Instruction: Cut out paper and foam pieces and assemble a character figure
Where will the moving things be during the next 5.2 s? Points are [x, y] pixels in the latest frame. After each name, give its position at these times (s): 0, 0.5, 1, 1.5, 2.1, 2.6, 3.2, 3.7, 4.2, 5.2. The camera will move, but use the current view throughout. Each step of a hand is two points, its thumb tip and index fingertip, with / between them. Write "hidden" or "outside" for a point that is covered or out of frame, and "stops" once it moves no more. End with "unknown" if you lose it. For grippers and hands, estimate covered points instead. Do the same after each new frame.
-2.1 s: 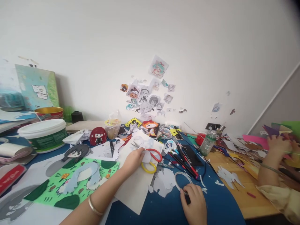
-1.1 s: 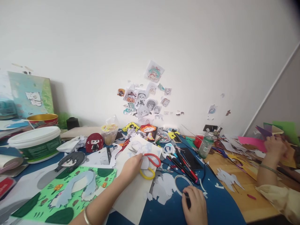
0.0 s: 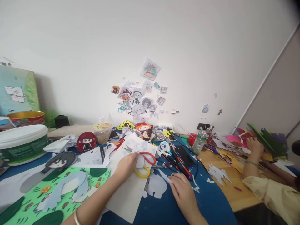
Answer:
round white paper face piece: [140, 161] [130, 158] stops
white paper hair cutout: [157, 184] [157, 184] [143, 167] [143, 166] [143, 169] [145, 170] [145, 170] [145, 162] [147, 167] [150, 168]
white paper backing cutout: [154, 190] [154, 190] [154, 190] [160, 185] [153, 173] [151, 174] [151, 170] [162, 161] [153, 166] [151, 168]
thin white tape roll: [167, 179] [183, 184] [180, 189] stops
left hand: [136, 158]/[138, 156] [149, 159]/[148, 173] [142, 160]/[142, 163] [143, 159]/[142, 161] [147, 161]/[147, 167] [150, 163]/[150, 163] [150, 163]/[151, 172] [146, 157]/[146, 167] [148, 162]/[149, 169] [151, 163]/[148, 169]
right hand: [172, 182]/[167, 180] [165, 186]/[160, 181] [162, 185]/[164, 178] [166, 186]/[166, 178] [162, 170]/[161, 172] [157, 167]/[157, 165] [156, 161]/[156, 161] [169, 158]/[169, 157] [160, 161]/[160, 161] [158, 160]/[155, 162]

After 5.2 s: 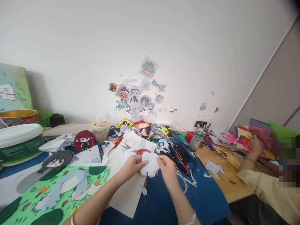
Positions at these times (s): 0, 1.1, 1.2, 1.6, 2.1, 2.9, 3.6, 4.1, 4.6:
white paper hair cutout: [150, 164] [150, 166] [150, 166] [150, 165] [146, 157] [144, 158] [149, 166] [161, 162] [168, 164]
white paper backing cutout: [150, 164] [151, 166] [151, 166] [151, 165] [146, 157] [144, 158] [149, 168] [161, 163] [168, 166]
gray paper bangs cutout: [152, 171] [152, 171] [152, 171] [152, 171] [152, 171] [159, 166] [149, 158] [161, 155] [170, 159]
left hand: [150, 160]/[147, 166] [150, 159]/[142, 167] [150, 160]/[143, 168] [150, 160]/[145, 167] [147, 154]/[142, 161] [146, 154]/[140, 161] [150, 162]/[149, 169] [151, 171]/[149, 171] [149, 185]/[149, 179]
right hand: [156, 157]/[154, 159] [157, 158]/[155, 158] [157, 158]/[155, 158] [157, 157]/[156, 159] [159, 159]/[158, 159] [162, 165]/[163, 163] [155, 157]/[157, 158] [166, 155]/[167, 152] [175, 160]/[175, 158]

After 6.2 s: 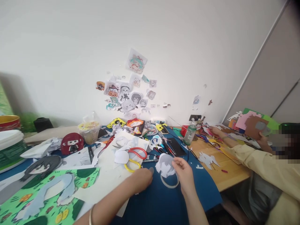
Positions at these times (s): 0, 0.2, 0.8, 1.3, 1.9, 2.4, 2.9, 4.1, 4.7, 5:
white paper hair cutout: [165, 166] [167, 166] [164, 167] [156, 168] [156, 169] [157, 170] [155, 171] [155, 170] [151, 168] [151, 172]
white paper backing cutout: [165, 167] [167, 167] [164, 168] [156, 169] [156, 171] [157, 172] [155, 172] [155, 171] [151, 170] [151, 173]
gray paper bangs cutout: [166, 160] [167, 160] [164, 161] [158, 162] [157, 162] [158, 163] [157, 164] [156, 162] [152, 160] [152, 164]
small gray paper hair strand: [151, 171] [149, 179] [151, 171] [150, 160] [147, 164] [147, 167] [147, 167] [148, 168] [145, 168] hidden
left hand: [152, 178]/[153, 181] [147, 179]/[154, 174] [152, 179]/[152, 172] [150, 157]/[147, 163] [151, 156]/[148, 164] [152, 159]/[150, 163] [152, 159]/[150, 162] [153, 159]/[151, 160] [150, 159]/[146, 163] [151, 162]/[146, 166]
right hand: [172, 161]/[173, 160] [173, 161]/[174, 160] [171, 161]/[171, 160] [162, 161]/[163, 160] [164, 161]/[165, 159] [165, 163]/[165, 161] [163, 163]/[164, 161] [160, 159]/[161, 159] [158, 158]/[158, 157] [153, 159]/[152, 159]

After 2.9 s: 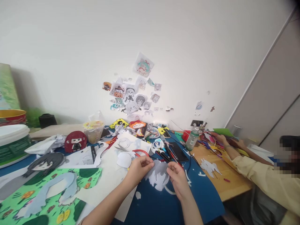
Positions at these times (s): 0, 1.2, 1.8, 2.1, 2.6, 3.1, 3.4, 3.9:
white paper hair cutout: [159, 176] [158, 174] [155, 172] [155, 176] [154, 176] [142, 155] stops
white paper backing cutout: [159, 177] [158, 175] [155, 174] [155, 177] [154, 177] [142, 156] stops
gray paper bangs cutout: [160, 168] [160, 166] [156, 164] [155, 168] [154, 168] [144, 149] stops
left hand: [156, 163]/[153, 165] [157, 163]/[154, 164] [154, 162]/[149, 166] [155, 165]/[149, 169] [154, 166]/[146, 173] [139, 148]/[134, 156] stops
right hand: [167, 168]/[167, 166] [164, 164]/[165, 163] [162, 162]/[161, 161] [157, 163]/[156, 163] [158, 163]/[155, 164] [157, 168]/[155, 167] [140, 195]/[138, 191] [147, 190]/[144, 195]

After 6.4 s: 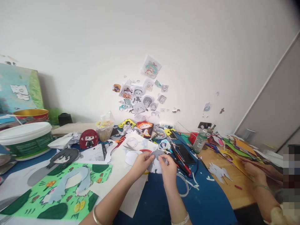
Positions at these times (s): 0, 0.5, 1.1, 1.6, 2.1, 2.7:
white paper hair cutout: [157, 163] [155, 165] [143, 150] [141, 148] [142, 149] [143, 149]
white paper backing cutout: [157, 165] [155, 167] [143, 151] [141, 149] [142, 150] [144, 151]
gray paper bangs cutout: [159, 155] [157, 156] [143, 143] [140, 142] [142, 143] [143, 144]
left hand: [155, 156]/[150, 162] [158, 158]/[156, 162] [143, 144]/[140, 150] [140, 143]/[137, 148] [141, 144]/[136, 150] [143, 145]/[137, 152]
right hand: [159, 157]/[159, 158] [157, 158]/[160, 155] [153, 173]/[151, 170] [149, 175]/[147, 173] [137, 197]/[136, 192] [159, 177]/[157, 179]

